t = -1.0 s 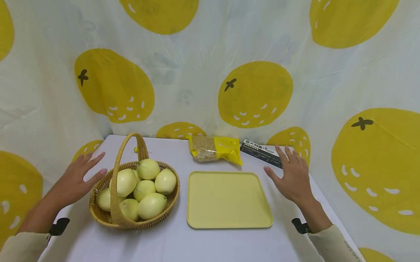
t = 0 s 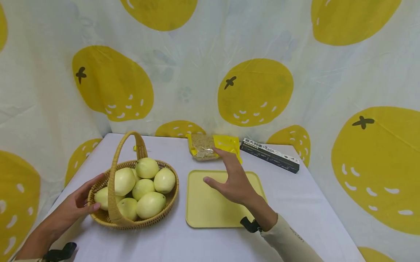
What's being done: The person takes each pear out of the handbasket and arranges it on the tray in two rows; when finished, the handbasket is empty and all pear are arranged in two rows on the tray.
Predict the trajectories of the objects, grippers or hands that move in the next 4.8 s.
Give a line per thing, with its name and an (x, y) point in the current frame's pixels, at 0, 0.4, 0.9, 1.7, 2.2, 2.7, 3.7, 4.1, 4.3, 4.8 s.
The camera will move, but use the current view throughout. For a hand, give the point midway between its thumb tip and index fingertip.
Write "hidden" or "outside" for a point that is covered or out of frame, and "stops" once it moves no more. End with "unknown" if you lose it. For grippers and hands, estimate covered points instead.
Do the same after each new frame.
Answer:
pale yellow pear: (151, 205) (151, 205) (151, 205) (151, 206) (151, 206) (153, 200) (185, 177) (195, 173) (198, 175) (201, 179)
right hand: (212, 164) (189, 168) (170, 180) (151, 205) (150, 205) (152, 199) (186, 175) (197, 171) (200, 172) (204, 176)

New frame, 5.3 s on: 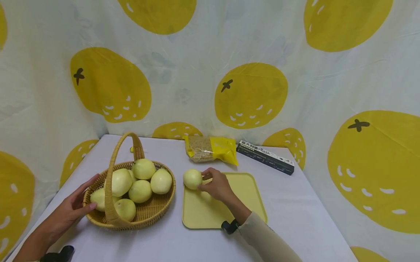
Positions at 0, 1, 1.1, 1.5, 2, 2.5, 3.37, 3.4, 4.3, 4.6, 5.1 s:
right hand: (203, 182) (205, 181) (205, 181) (203, 180) (206, 180) (207, 171) (177, 175) (176, 176) (161, 183) stops

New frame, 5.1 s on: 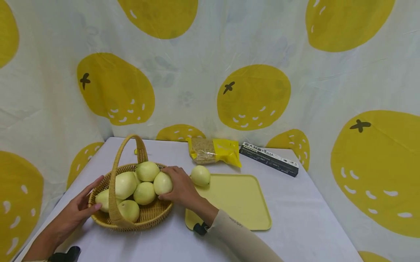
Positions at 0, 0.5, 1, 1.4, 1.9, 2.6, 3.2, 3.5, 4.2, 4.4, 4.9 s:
pale yellow pear: (163, 184) (167, 183) (172, 179) (184, 175) (199, 174) (216, 173) (224, 176) (223, 178) (216, 178) stops
right hand: (163, 184) (166, 183) (172, 180) (184, 175) (199, 174) (217, 173) (225, 176) (225, 177) (218, 177) stops

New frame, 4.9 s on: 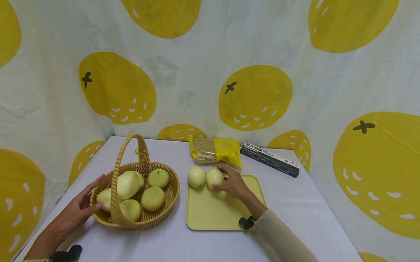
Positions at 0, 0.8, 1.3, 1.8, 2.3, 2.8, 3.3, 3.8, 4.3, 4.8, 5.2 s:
pale yellow pear: (153, 199) (153, 199) (153, 199) (153, 199) (153, 199) (153, 199) (153, 199) (152, 199) (153, 198) (153, 195) (159, 190)
right hand: (217, 177) (217, 172) (200, 176) (180, 183) (164, 188) (156, 191) (153, 196) (152, 199) (153, 199) (154, 195) (160, 190)

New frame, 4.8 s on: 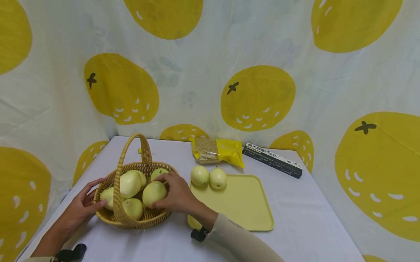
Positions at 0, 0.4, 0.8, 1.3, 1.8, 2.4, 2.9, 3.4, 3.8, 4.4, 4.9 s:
pale yellow pear: (155, 194) (161, 189) (173, 184) (192, 178) (211, 176) (229, 173) (239, 173) (238, 179) stops
right hand: (156, 195) (162, 189) (175, 183) (195, 176) (214, 172) (235, 171) (245, 169) (242, 174) stops

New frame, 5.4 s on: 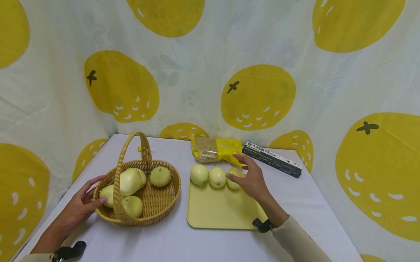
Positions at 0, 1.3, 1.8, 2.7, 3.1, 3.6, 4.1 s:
right hand: (234, 165) (185, 166) (169, 169) (157, 176) (157, 179) (157, 180) (161, 179)

